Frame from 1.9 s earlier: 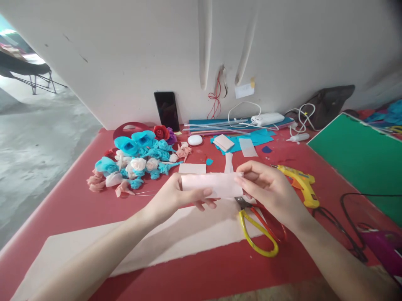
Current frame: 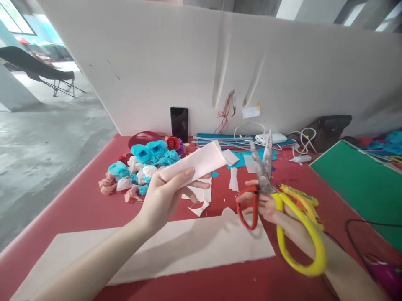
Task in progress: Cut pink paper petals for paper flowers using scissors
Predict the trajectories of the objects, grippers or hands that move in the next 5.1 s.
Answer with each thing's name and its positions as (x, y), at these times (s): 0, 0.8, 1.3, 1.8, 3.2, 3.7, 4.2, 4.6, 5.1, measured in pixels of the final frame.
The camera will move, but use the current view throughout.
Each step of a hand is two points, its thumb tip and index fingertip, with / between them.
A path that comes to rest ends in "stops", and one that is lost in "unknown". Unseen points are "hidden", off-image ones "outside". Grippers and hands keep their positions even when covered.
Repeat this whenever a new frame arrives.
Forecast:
folded pale pink paper: (195, 165) (202, 170) (200, 170) (202, 170) (202, 172) (202, 173) (201, 171) (212, 181) (229, 198)
scissors with yellow and red handles: (269, 192) (250, 203) (249, 205) (250, 204) (249, 205) (252, 198) (239, 225) (230, 245) (235, 242)
left hand: (196, 171)/(200, 178) (202, 176)/(204, 183) (200, 175)/(203, 181) (202, 176)/(205, 182) (201, 178)/(205, 183) (202, 178)/(206, 183) (201, 176)/(205, 181) (209, 186)/(213, 192) (221, 198)/(229, 203)
right hand: (255, 204)/(249, 190) (238, 208)/(230, 198) (240, 206)/(231, 200) (238, 202)/(237, 211) (237, 203)/(235, 208) (239, 197)/(241, 203) unknown

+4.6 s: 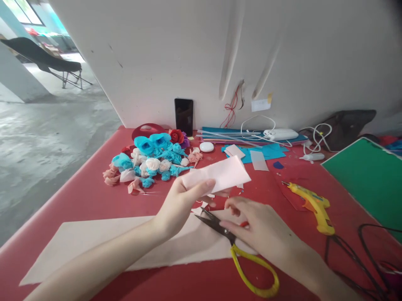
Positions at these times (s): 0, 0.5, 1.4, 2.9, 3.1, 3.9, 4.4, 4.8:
folded pale pink paper: (217, 176) (235, 195) (235, 225) (234, 217) (233, 210) (232, 209) (235, 206) (235, 211)
left hand: (214, 182)/(218, 188) (226, 196)/(235, 201) (222, 203)/(232, 206) (216, 202)/(227, 221) (214, 199)/(227, 213) (231, 201)/(228, 206) (227, 209)/(235, 201) (227, 210)/(237, 207)
right hand: (230, 226)/(224, 215) (238, 202)/(240, 224) (244, 208)/(239, 208) (246, 206)/(242, 216) (238, 206)/(240, 204) (236, 206)/(240, 200) (243, 205)/(241, 211) (239, 208)/(235, 209)

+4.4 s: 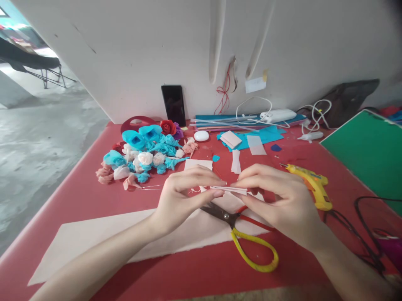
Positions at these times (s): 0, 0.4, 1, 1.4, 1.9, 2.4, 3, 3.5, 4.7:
folded pale pink paper: (229, 192) (229, 198) (228, 201) (227, 199) (223, 198) (217, 203) (227, 194) (229, 184) (194, 156)
left hand: (221, 196)/(228, 188) (222, 197)/(231, 194) (221, 195)/(230, 194) (222, 190)/(225, 189) (221, 182)/(215, 181) (215, 179)/(207, 201) (220, 187)/(207, 209) (209, 175)/(207, 188) (196, 159)/(186, 180)
right hand: (238, 190)/(235, 197) (233, 194)/(229, 196) (233, 194)/(228, 203) (236, 186)/(237, 195) (228, 192)/(224, 195) (222, 194)/(217, 197) (233, 181)/(232, 194) (234, 186)/(231, 184) (253, 229)/(231, 216)

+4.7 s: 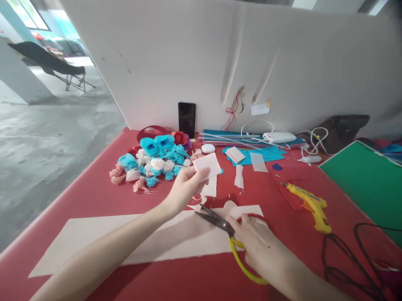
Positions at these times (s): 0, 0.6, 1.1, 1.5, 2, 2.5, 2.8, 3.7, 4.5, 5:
folded pale pink paper: (207, 166) (188, 153) (208, 171) (211, 175) stops
scissors with yellow and red handles: (234, 236) (248, 202) (239, 214) (241, 215) (239, 214) (238, 216) (236, 215) (246, 192) (243, 213) (241, 212)
left hand: (209, 169)/(198, 186) (192, 158)/(193, 176) (211, 173)/(206, 196) (214, 177)/(207, 201) (213, 177)/(207, 201) (214, 176)/(206, 199) (217, 179)/(206, 202) (217, 178)/(209, 201) stops
right hand: (254, 242)/(232, 229) (232, 204)/(226, 200) (229, 211)/(222, 208) (229, 220)/(223, 211) (226, 215)/(224, 217) (225, 211)/(226, 219) (225, 217)/(219, 216) (228, 199)/(226, 204) (231, 217)/(226, 215) (227, 211)/(225, 222)

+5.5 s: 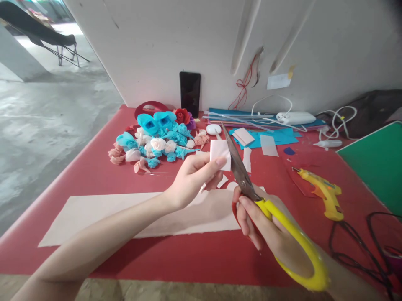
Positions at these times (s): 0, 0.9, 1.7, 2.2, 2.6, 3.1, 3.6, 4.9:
folded pale pink paper: (220, 156) (220, 154) (220, 152) (217, 152) (212, 147) (236, 186) (242, 194) (239, 194)
scissors with yellow and red handles: (252, 198) (242, 206) (252, 198) (251, 198) (254, 192) (269, 177) (278, 173) (288, 178)
left hand: (225, 157)/(212, 184) (220, 156)/(204, 179) (221, 154)/(208, 176) (215, 153)/(203, 173) (212, 147)/(200, 166) (230, 192)/(219, 197) (248, 203)/(223, 192) (247, 200)/(231, 219)
right hand: (238, 196)/(237, 212) (221, 212)/(216, 205) (236, 191)/(231, 202) (233, 194)/(244, 228) (234, 204)/(231, 193) (245, 186)/(247, 173) (249, 183)/(252, 171) (249, 187)/(254, 173)

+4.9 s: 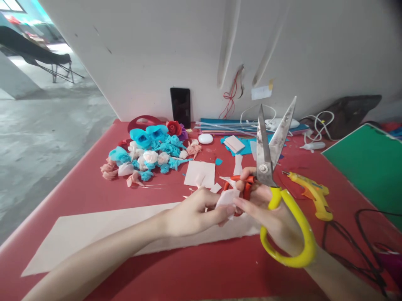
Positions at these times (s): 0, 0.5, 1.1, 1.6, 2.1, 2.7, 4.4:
folded pale pink paper: (227, 203) (196, 160) (207, 176) (208, 177) (210, 176) (209, 174) (206, 174)
scissors with yellow and red handles: (269, 186) (254, 199) (239, 212) (239, 212) stops
left hand: (234, 209)/(221, 229) (203, 164)/(192, 192) (215, 178)/(198, 207) (216, 179)/(202, 207) (218, 179)/(207, 207) (215, 175)/(198, 204) (205, 175)/(184, 187)

